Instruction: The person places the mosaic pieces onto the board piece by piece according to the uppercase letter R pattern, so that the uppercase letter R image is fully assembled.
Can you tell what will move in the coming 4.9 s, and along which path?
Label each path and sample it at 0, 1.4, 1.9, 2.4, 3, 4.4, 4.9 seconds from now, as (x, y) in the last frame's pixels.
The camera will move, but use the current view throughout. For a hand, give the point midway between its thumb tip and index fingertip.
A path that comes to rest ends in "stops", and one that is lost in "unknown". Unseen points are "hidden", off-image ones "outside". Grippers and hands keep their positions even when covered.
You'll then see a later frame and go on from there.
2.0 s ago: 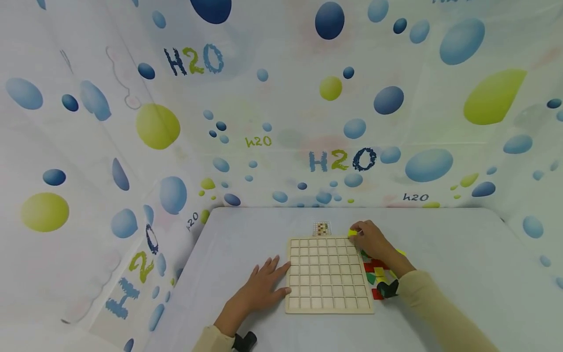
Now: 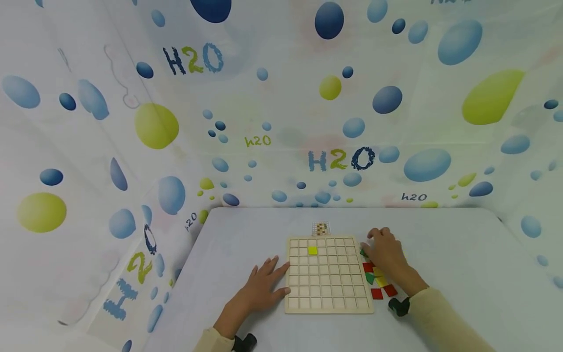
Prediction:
red square tile: hidden (370, 240) (362, 238) (337, 243) (322, 249) stops
right hand: (358, 243) (362, 241) (352, 239) (328, 244) (314, 247) (391, 252) (389, 251)

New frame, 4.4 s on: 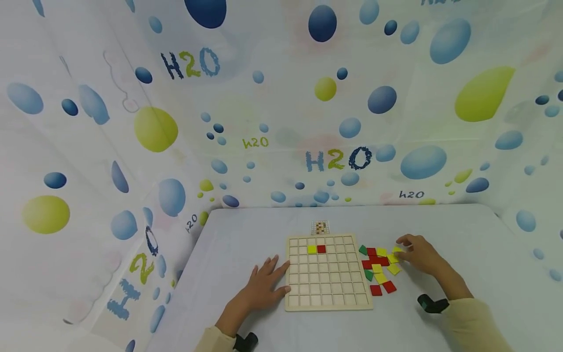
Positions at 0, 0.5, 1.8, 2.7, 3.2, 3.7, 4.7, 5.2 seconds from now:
yellow square tile: (398, 250) (397, 247) (389, 239) (343, 243) (330, 248) stops
right hand: (389, 249) (387, 248) (380, 242) (333, 244) (323, 249) (325, 251) (358, 246) (357, 246)

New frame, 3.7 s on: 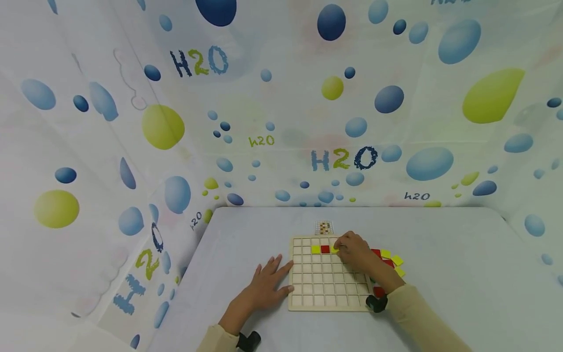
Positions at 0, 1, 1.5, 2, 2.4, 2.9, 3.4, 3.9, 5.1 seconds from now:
green quarter-circle tile: hidden (371, 246) (370, 245) (363, 240) (349, 246) (344, 249) stops
red square tile: (376, 252) hidden hidden hidden hidden hidden hidden (381, 248) (350, 244)
right hand: (329, 251) (362, 247) (361, 247) (353, 241) (338, 247) (335, 251) (343, 246) (372, 251) (341, 245)

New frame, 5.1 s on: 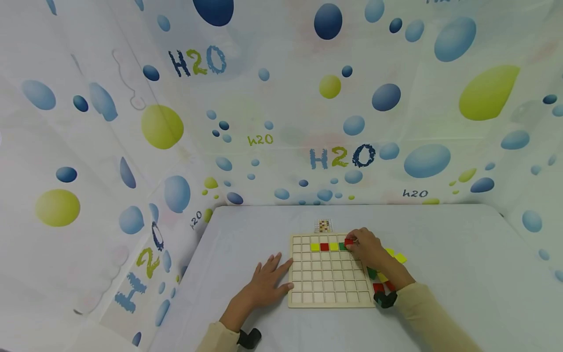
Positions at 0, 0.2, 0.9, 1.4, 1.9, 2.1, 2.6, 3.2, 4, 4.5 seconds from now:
red square tile: (349, 242) (338, 243) (316, 254) stops
red square tile: (370, 263) (370, 263) (370, 263) (370, 263) (370, 263) (370, 262) (371, 251) (370, 252) (345, 254) (345, 255)
right hand: (340, 243) (329, 244) (308, 258) (312, 257) (359, 260) (363, 262) (361, 254) (361, 254) (336, 256) (338, 256)

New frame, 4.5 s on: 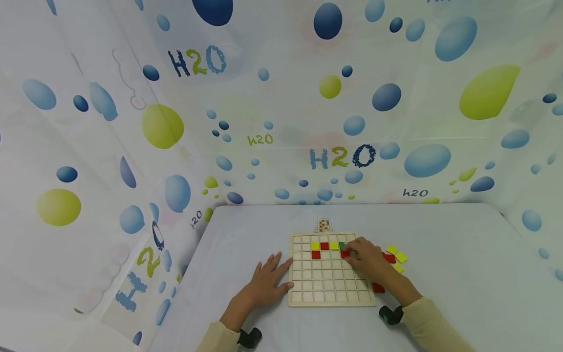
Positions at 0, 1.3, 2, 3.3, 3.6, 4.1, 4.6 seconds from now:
yellow square tile: (392, 249) (391, 244) (379, 241) (316, 263) stops
right hand: (338, 256) (387, 245) (372, 242) (307, 266) (307, 267) (336, 253) (373, 256)

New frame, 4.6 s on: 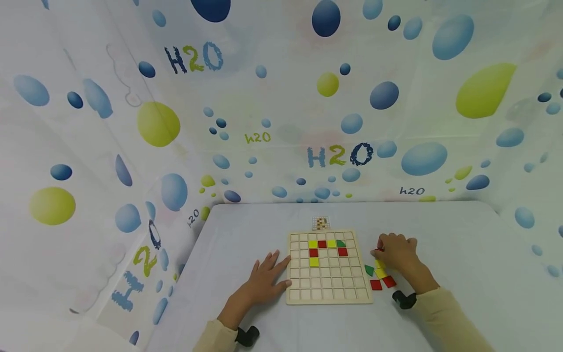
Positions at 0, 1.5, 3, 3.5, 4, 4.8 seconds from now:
red square tile: (379, 249) (370, 244) (324, 260) stops
yellow square tile: (380, 264) (380, 264) (380, 264) (380, 264) (380, 262) (370, 255)
right hand: (370, 254) (358, 246) (315, 262) (323, 262) (373, 265) (360, 256)

